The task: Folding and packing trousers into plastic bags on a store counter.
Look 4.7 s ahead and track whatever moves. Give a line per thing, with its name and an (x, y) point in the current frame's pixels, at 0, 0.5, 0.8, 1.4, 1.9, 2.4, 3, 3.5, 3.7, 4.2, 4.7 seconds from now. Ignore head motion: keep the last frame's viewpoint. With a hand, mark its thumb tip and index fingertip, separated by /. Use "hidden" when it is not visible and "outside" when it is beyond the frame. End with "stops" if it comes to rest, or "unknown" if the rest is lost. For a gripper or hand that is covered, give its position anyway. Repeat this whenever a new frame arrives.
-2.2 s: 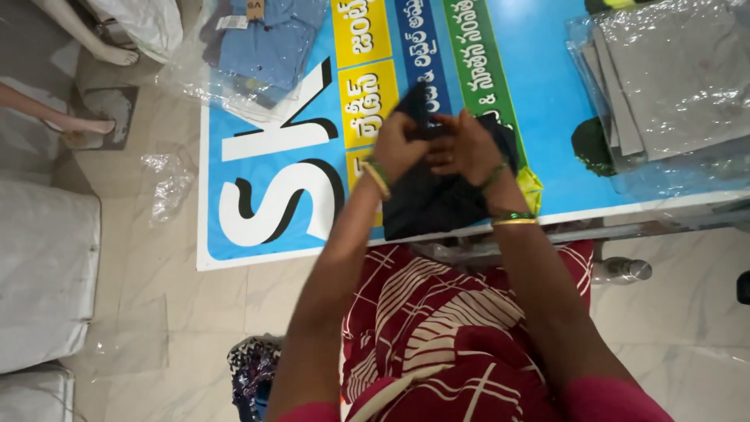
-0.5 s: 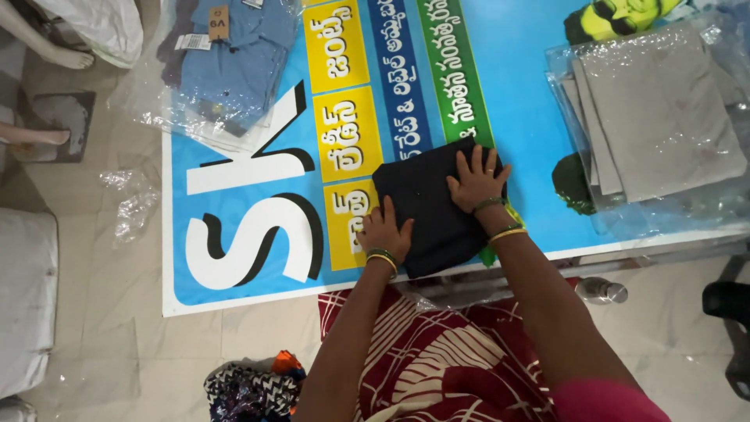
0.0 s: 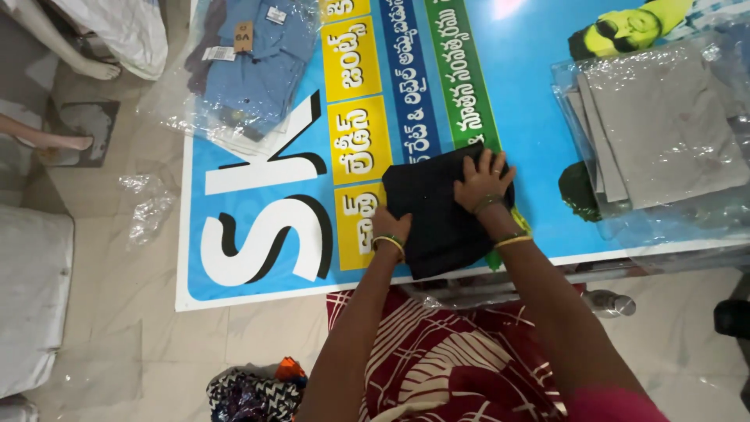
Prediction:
black shirt: (443, 211) (448, 202) (443, 201) (443, 195) (415, 186) (403, 184) (390, 196) stops
clear plastic bag: (469, 293) (469, 293) (469, 293) (469, 293) (495, 305) (549, 310) (518, 221) (376, 190) (329, 192) (334, 221) (308, 270)
left hand: (412, 212)/(387, 203) (434, 210)/(397, 168) (434, 223)/(406, 188) (412, 210)/(384, 203) (392, 190)/(383, 166) (415, 224)/(417, 214) (391, 319)/(418, 260) (318, 266)/(321, 254) (297, 277)/(305, 261) (341, 304)/(292, 287) (385, 339)/(375, 308)
right hand: (453, 184)/(465, 157) (445, 190)/(456, 159) (444, 189)/(456, 160) (471, 267)/(465, 227) (490, 331)/(489, 324) (605, 353)/(592, 338) (616, 232)/(613, 224) (510, 211)/(553, 178) (487, 226)/(522, 185) (420, 198)/(422, 192) (367, 207)/(373, 198)

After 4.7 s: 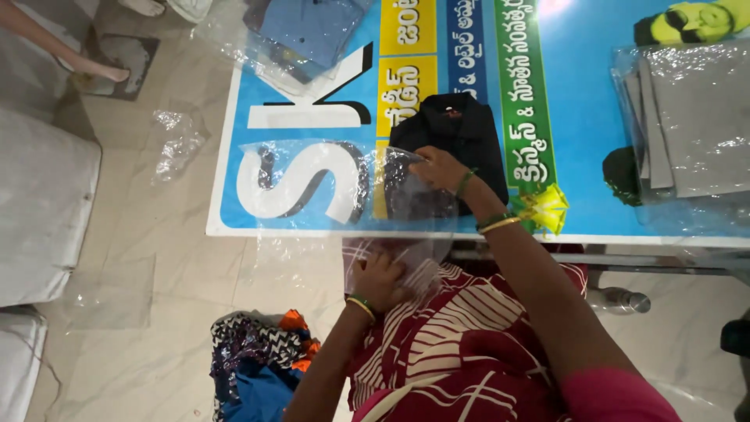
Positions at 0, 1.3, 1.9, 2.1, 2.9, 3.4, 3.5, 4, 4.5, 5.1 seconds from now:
black shirt: (446, 155) (442, 154) (431, 161) (434, 160) (733, 196) (583, 226) (564, 230) (529, 206) (474, 179) (479, 189)
clear plastic bag: (346, 217) (324, 231) (310, 242) (301, 246) (452, 195) (457, 176) (459, 172) (530, 208) (513, 204) (507, 211)
left hand: (412, 294)/(406, 264) (407, 231)/(411, 199) (407, 239)/(391, 198) (355, 227)/(342, 215) (504, 232)/(499, 227) (477, 168)/(481, 174) (482, 163)/(485, 167) (595, 263)/(595, 259) (580, 267)/(579, 263) (560, 283)/(564, 271)
right hand: (416, 165)/(421, 159) (463, 165)/(475, 151) (405, 194)/(439, 162) (409, 197)/(439, 163) (674, 246)/(683, 229) (576, 269)/(585, 261) (568, 274)/(577, 262) (538, 236)/(531, 229) (491, 203)/(496, 170) (473, 238)/(476, 201)

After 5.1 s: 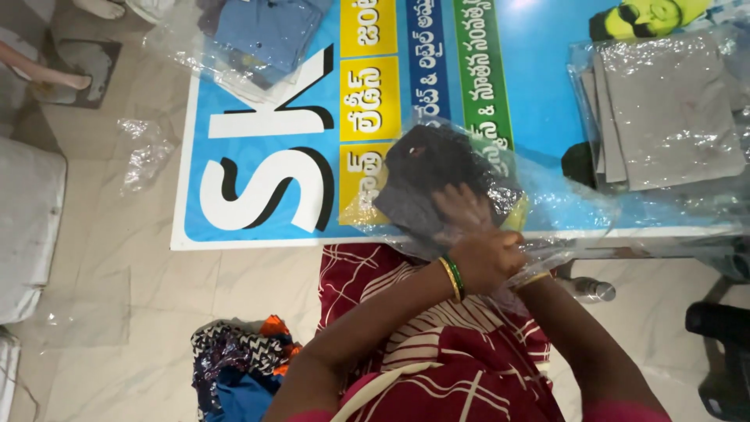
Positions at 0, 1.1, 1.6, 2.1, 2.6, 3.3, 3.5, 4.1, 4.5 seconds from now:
black shirt: (436, 185) (427, 191) (427, 188) (431, 178) (432, 178) (433, 178) (432, 176) (430, 188) (399, 173)
clear plastic bag: (469, 205) (473, 203) (472, 203) (474, 200) (475, 201) (480, 200) (473, 197) (462, 199) (440, 184)
left hand: (519, 272)/(523, 260) (392, 214)/(374, 188) (389, 213)/(370, 187) (384, 211)/(366, 187) (384, 210)/(362, 184) (397, 192)/(360, 181) (396, 187)/(365, 182) (389, 202)/(386, 194) (365, 193)/(354, 174)
right hand: (438, 233)/(439, 197) (428, 160)/(430, 132) (422, 157)/(432, 136) (415, 201)/(420, 169) (448, 190)/(473, 166) (640, 248)/(609, 236) (609, 240)/(622, 235) (533, 239)/(535, 235) (561, 210)/(569, 204)

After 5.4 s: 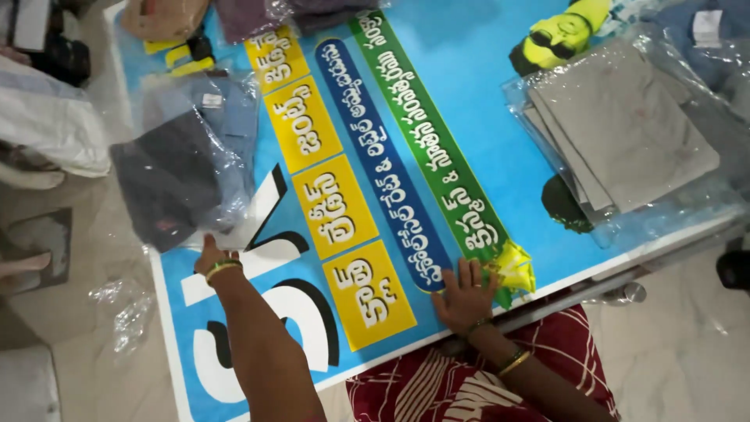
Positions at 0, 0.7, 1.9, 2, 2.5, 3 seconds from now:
beige shirt: (621, 129) (621, 129) (621, 129) (621, 129) (591, 155) (583, 173)
clear plastic bag: (633, 134) (633, 134) (633, 134) (633, 134) (616, 157) (617, 175)
left hand: (205, 232)/(208, 241) (399, 296)/(379, 281) (399, 297)/(375, 282) (398, 296)/(374, 281) (401, 297)/(377, 280) (403, 292)/(380, 277)
right hand: (434, 293)/(446, 271) (525, 260)/(532, 252) (655, 228)/(672, 228) (653, 213)/(660, 220) (665, 191)/(666, 192) (634, 209)/(657, 209)

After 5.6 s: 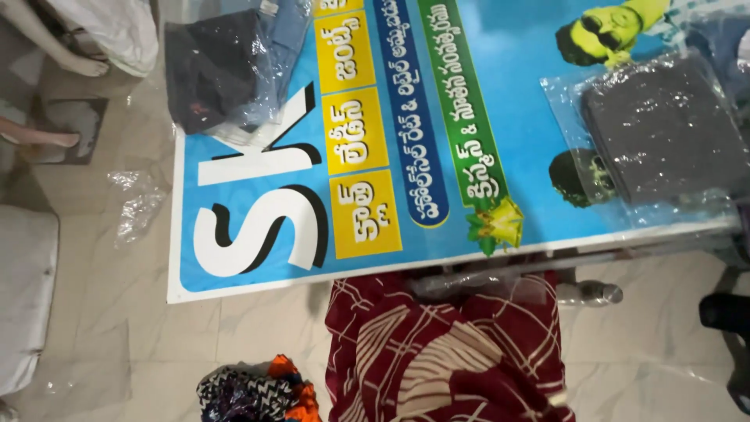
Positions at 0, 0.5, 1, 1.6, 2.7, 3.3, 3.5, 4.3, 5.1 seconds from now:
beige shirt: hidden hidden (290, 369) (334, 325) (192, 407) (399, 264) (414, 262) (339, 182) (498, 189)

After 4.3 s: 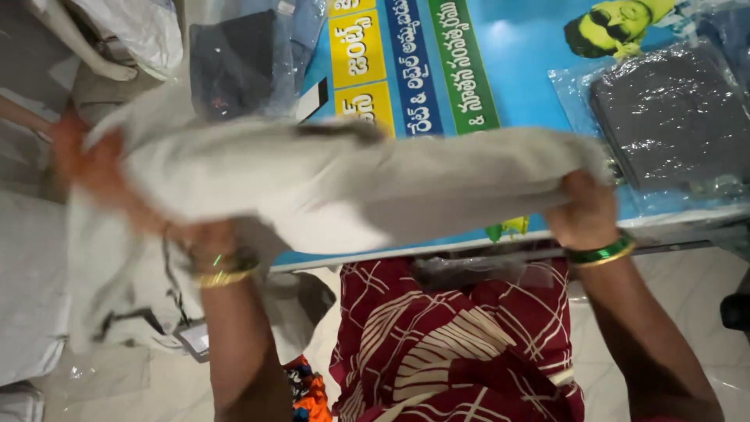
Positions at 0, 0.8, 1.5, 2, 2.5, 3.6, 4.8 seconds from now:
beige shirt: (328, 188) (493, 187) (484, 181) (404, 293) (438, 173) (436, 177) (461, 162)
left hand: (271, 137)/(230, 121) (359, 232)/(334, 215) (324, 269)/(326, 278) (79, 306)/(20, 312) (180, 57)/(191, 62) (217, 202)/(206, 199) (324, 86)/(299, 62)
right hand: (564, 171)/(544, 158) (674, 212)/(699, 203) (671, 208)/(667, 207) unknown

